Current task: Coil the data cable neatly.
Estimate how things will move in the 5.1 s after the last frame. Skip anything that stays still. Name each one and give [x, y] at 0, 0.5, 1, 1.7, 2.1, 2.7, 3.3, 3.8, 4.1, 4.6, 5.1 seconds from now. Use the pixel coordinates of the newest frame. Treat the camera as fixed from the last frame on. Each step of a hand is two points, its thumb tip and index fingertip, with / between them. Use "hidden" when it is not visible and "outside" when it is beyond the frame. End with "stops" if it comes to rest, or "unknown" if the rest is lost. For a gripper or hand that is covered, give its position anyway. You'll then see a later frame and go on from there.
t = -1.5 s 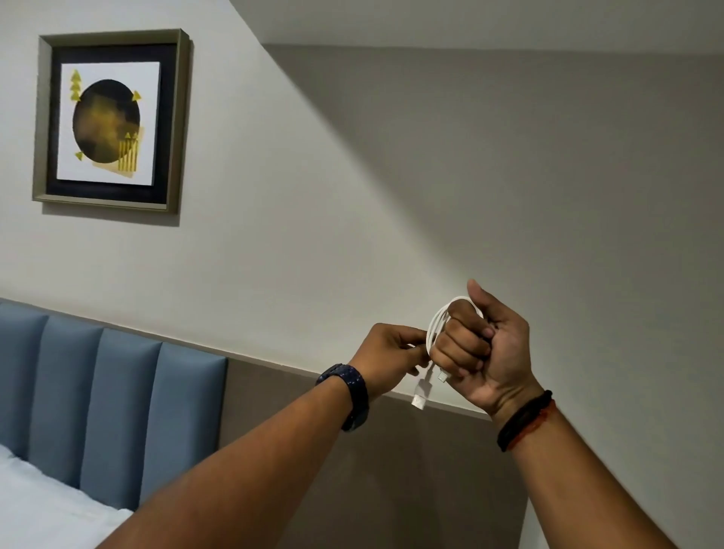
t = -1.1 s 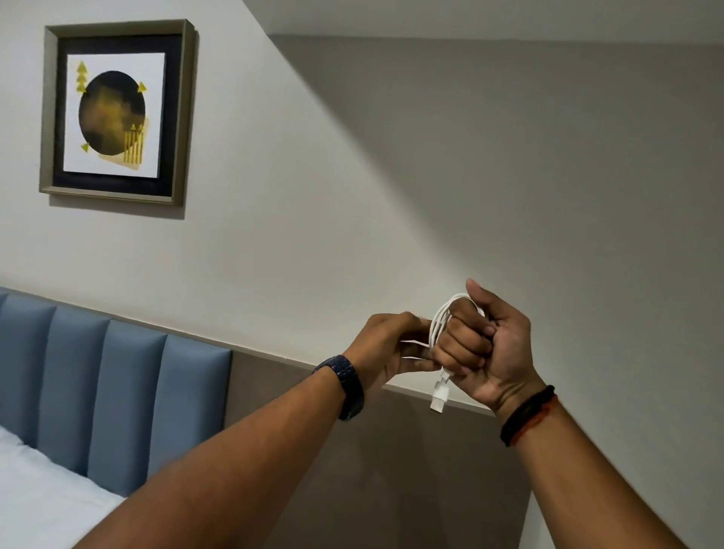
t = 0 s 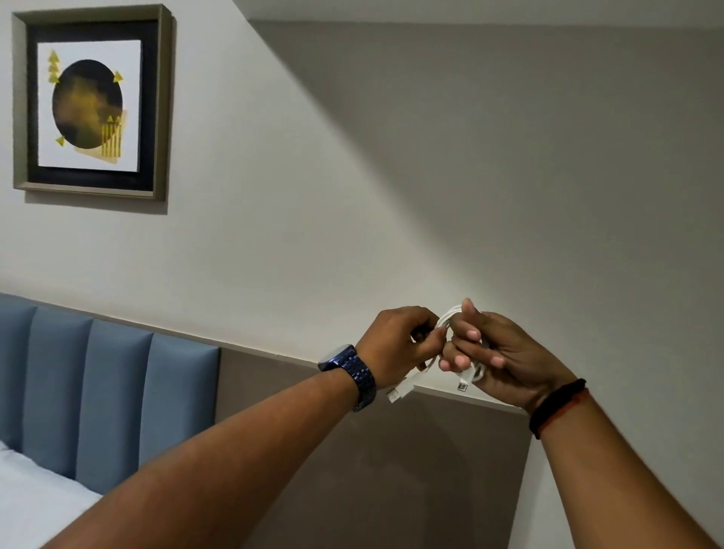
white data cable: [445, 331] [434, 324] [427, 317] [424, 317] [430, 320] [430, 332] [420, 328] [424, 322] [414, 328] stops
left hand: [442, 324]/[434, 338] [421, 309]/[413, 318] [410, 302]/[410, 303] [411, 318]/[417, 309] [416, 309]/[405, 295] [409, 333]/[412, 327] [384, 310]/[388, 305] [398, 316]/[408, 301] [402, 312]/[409, 317] [408, 325]/[416, 324] [443, 335]/[427, 338]
right hand: [465, 296]/[472, 338] [451, 299]/[445, 329] [448, 293]/[439, 324] [442, 294]/[426, 317] [444, 293]/[431, 319] [444, 308]/[435, 324] [436, 302]/[427, 330] [442, 297]/[422, 314] [425, 304]/[409, 325] [429, 311]/[425, 333] [435, 313]/[424, 331]

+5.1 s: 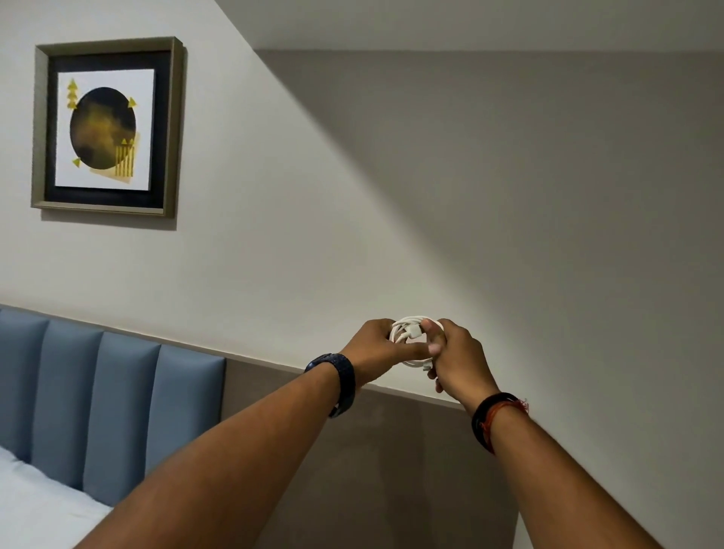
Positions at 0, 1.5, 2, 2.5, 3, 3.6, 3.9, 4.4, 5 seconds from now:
white data cable: [414, 337] [408, 327] [412, 324] [415, 331] [410, 327] [424, 333] [414, 328] [429, 338] [423, 357]
left hand: [437, 342]/[422, 346] [383, 318]/[382, 325] [391, 310]/[397, 324] [406, 318]/[397, 320] [399, 314]/[392, 318] [416, 323]/[412, 325] [403, 316]/[396, 318] [418, 328]/[411, 328] [411, 349]/[406, 349]
right hand: [430, 322]/[420, 339] [426, 304]/[421, 334] [421, 303]/[406, 323] [405, 346]/[417, 330] [429, 344]/[429, 333] [435, 345]/[431, 332] [432, 321]/[430, 332] [438, 338]/[441, 332] [422, 365]/[427, 349]

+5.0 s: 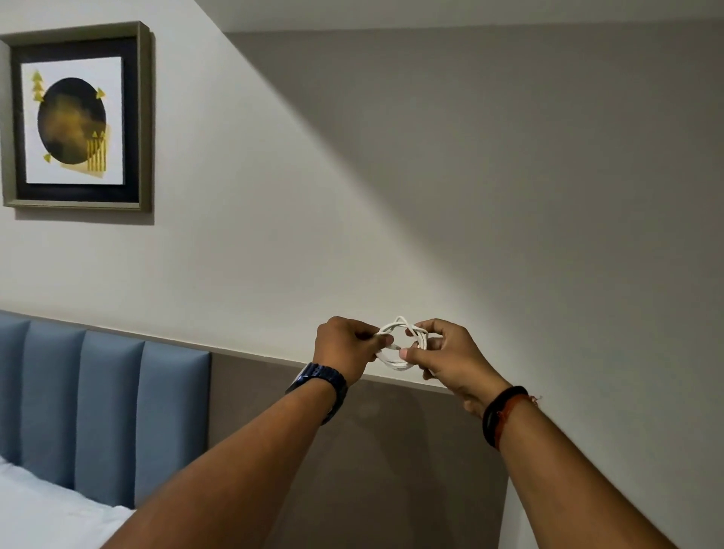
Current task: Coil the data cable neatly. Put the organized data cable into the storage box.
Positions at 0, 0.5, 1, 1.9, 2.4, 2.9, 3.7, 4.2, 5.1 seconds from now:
white data cable: [402, 343] [402, 353] [411, 371] [424, 389] [413, 517] outside outside outside outside
left hand: [390, 336]/[385, 336] [394, 345]/[389, 345] [403, 365]/[399, 364] [413, 383]/[411, 383] [399, 509]/[400, 507] outside outside outside outside
right hand: [400, 352]/[405, 335] [418, 356]/[412, 348] [431, 372]/[424, 363] [442, 394]/[439, 381] [430, 522]/[427, 508] outside outside outside outside

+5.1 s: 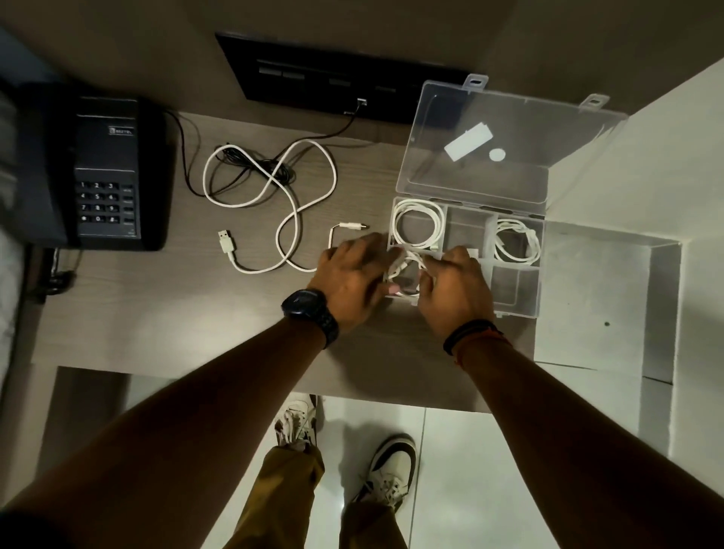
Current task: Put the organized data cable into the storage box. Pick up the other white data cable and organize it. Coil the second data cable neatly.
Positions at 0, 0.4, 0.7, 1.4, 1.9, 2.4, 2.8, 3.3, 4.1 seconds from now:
white data cable: [407, 274] [414, 268] [420, 263] hidden hidden hidden hidden hidden hidden
left hand: [389, 285]/[393, 250] [319, 255]/[316, 247] [321, 261]/[311, 233] unknown
right hand: [426, 270]/[424, 261] [375, 236]/[362, 221] [345, 259]/[331, 228] unknown

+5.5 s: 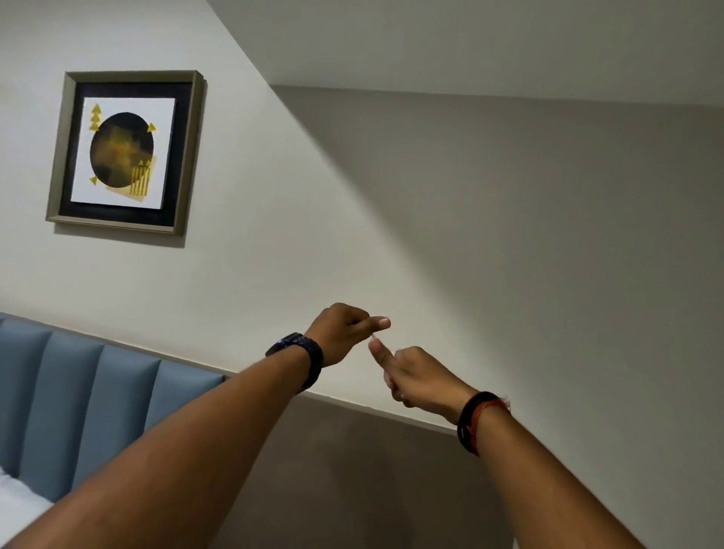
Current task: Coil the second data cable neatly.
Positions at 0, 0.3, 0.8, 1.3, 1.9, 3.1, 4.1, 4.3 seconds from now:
white data cable: [374, 337] [400, 335] [419, 338] [428, 339] [429, 353] [438, 372] [434, 361] [435, 365]
left hand: [387, 316]/[350, 332] [392, 291]/[386, 318] [418, 331]/[430, 322] [433, 329]/[435, 329] [421, 340]/[421, 337] [398, 358]/[407, 356] [426, 345]/[428, 339] [425, 343]/[425, 354]
right hand: [370, 337]/[396, 383] [426, 290]/[429, 347] [438, 300]/[459, 344] [447, 303]/[467, 343] [438, 328]/[435, 358] [441, 350]/[446, 367] [441, 331]/[428, 351] [440, 335]/[430, 354]

